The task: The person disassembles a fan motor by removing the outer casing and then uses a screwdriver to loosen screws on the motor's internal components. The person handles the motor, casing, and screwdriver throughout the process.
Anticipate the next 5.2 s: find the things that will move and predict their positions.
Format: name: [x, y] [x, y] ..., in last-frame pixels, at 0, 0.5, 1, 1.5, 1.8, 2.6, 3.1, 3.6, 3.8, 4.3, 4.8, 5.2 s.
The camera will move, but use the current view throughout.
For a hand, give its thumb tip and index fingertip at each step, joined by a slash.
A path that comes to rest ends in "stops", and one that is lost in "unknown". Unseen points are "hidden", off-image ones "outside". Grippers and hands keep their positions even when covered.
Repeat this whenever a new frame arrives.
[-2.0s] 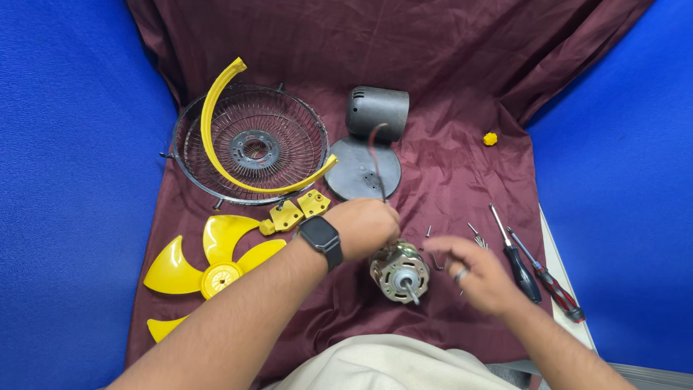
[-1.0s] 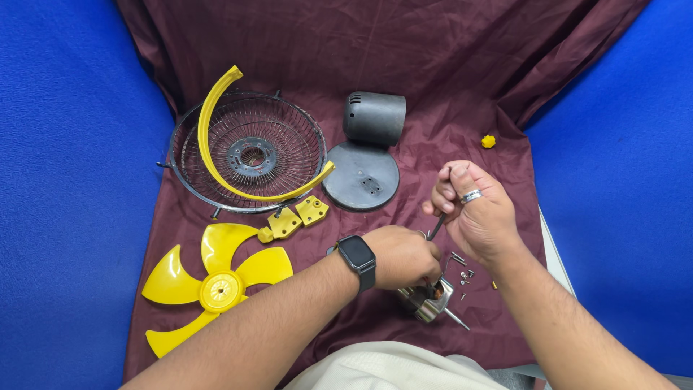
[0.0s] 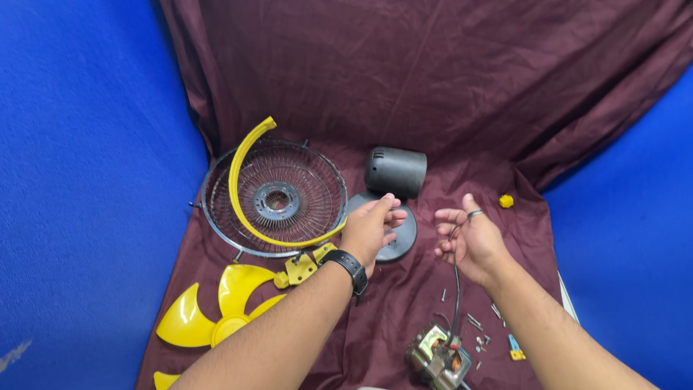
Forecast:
metal fan motor with wires: [437, 359] outside outside outside outside outside outside outside outside [464, 387] [463, 381] [463, 373]
black cylindrical motor casing: [396, 172] [399, 192] [404, 215] [410, 222] [414, 234] [378, 241] [381, 254] [384, 266] [394, 279] [431, 292] [443, 288] [414, 270]
left hand: [389, 197]/[398, 204] [373, 183]/[369, 188] [382, 189]/[376, 208] [377, 196]/[376, 208] [370, 201]/[389, 216] [336, 224]/[356, 224] [331, 230]/[368, 240] [340, 235]/[381, 245] [357, 235]/[386, 251] [420, 274]/[416, 256] [432, 282]/[419, 231] [404, 257]/[387, 223]
right hand: [468, 195]/[438, 216] [433, 203]/[428, 205] [424, 209]/[415, 209] [440, 219]/[420, 216] [455, 230]/[431, 225] [528, 257]/[503, 262] [479, 273]/[462, 274] [461, 294]/[451, 285] [444, 299]/[443, 287] [418, 296]/[416, 283] [450, 280]/[438, 269] [449, 288]/[435, 273]

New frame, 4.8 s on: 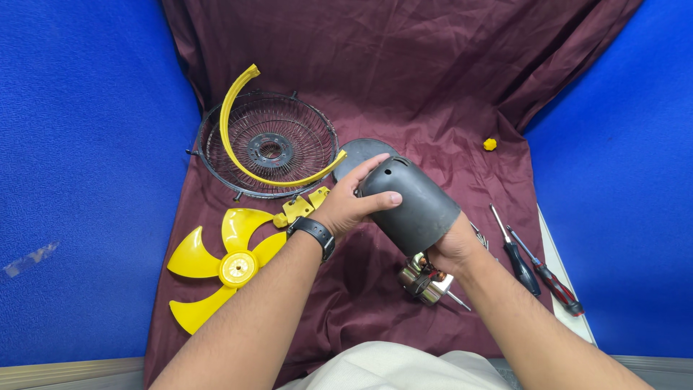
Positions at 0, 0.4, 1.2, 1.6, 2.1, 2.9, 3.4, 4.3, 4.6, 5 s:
metal fan motor with wires: [424, 280] [427, 277] [430, 271] [426, 272] [426, 265] [420, 246] [415, 254] stops
black cylindrical motor casing: [409, 206] [383, 192] [355, 217] [356, 226] [352, 233] [340, 227] stops
left hand: [397, 198]/[388, 157] [371, 179]/[358, 153] [353, 189]/[327, 192] [355, 194]/[318, 191] [360, 208]/[325, 183] [409, 205]/[441, 243] [408, 221]/[420, 250] [421, 301]/[404, 224] [423, 294]/[408, 233] [423, 292]/[405, 230]
right hand: [419, 203]/[409, 194] [419, 210]/[406, 198] [462, 252]/[452, 229] [416, 299]/[436, 249] [427, 272]/[426, 243] [435, 272]/[424, 216] [438, 268]/[410, 236] [428, 260]/[406, 251] [455, 285]/[429, 262] [446, 276]/[444, 254]

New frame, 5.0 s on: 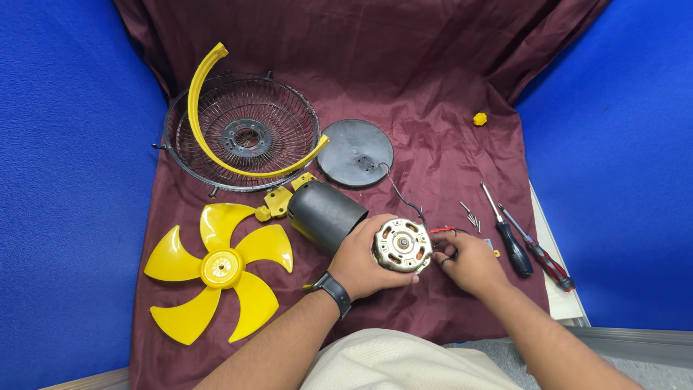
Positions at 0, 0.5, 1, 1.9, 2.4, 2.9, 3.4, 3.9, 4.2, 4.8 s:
small metal bracket: hidden [440, 256] [456, 247] [402, 242] stops
right hand: [437, 260]/[433, 238] [447, 267]/[452, 267] [453, 256]/[452, 245] [404, 252]/[400, 239] [419, 264]/[412, 214] [424, 253]/[418, 229] [425, 259]/[421, 233] [434, 233]/[427, 235] stops

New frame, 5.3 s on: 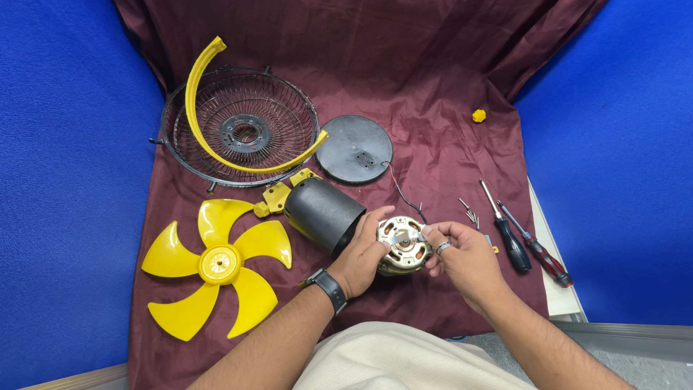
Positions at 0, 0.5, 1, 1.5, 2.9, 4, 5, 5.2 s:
right hand: [427, 232]/[420, 234] [431, 235]/[422, 237] [432, 232]/[422, 236] [437, 225]/[419, 234] [468, 209]/[471, 209] [452, 236]/[455, 231] [429, 223]/[431, 218] [436, 225]/[436, 220]

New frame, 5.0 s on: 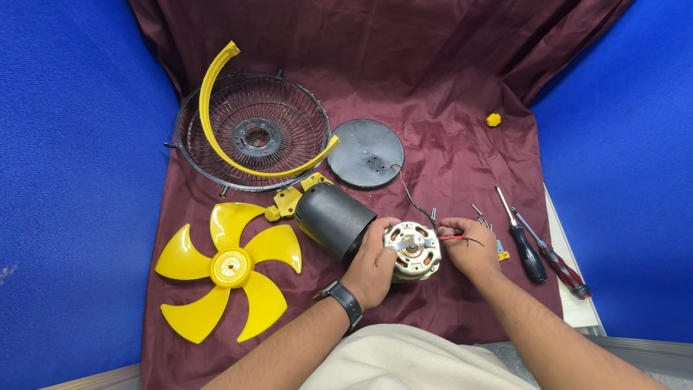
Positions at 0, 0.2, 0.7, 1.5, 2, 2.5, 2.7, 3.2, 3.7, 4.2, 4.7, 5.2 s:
small silver screw: [434, 213] [434, 213] [434, 213] [434, 213] [434, 213] [434, 213] [437, 218] [450, 214] [463, 211] hidden hidden hidden
right hand: [442, 229]/[444, 224] [449, 231]/[449, 226] [522, 231]/[519, 227] [494, 236]/[503, 237] [489, 223]/[493, 222] [447, 226]/[456, 218] [435, 225]/[435, 209] [444, 220]/[441, 210] [475, 207]/[465, 201] [451, 243]/[446, 233] [448, 249]/[441, 236] [432, 252]/[425, 235]

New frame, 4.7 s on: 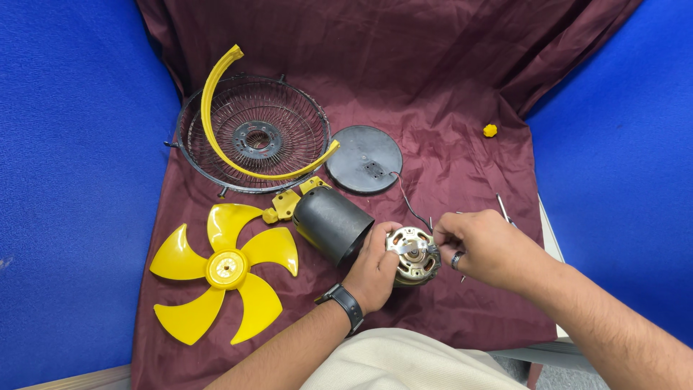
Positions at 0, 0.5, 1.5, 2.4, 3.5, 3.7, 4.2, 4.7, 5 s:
right hand: [446, 251]/[440, 238] [430, 254]/[424, 237] [430, 257]/[429, 243] [433, 260]/[427, 248] [443, 244]/[437, 237] [438, 249]/[432, 238] [432, 252]/[435, 242] [430, 255]/[442, 250] [431, 267]/[449, 256]

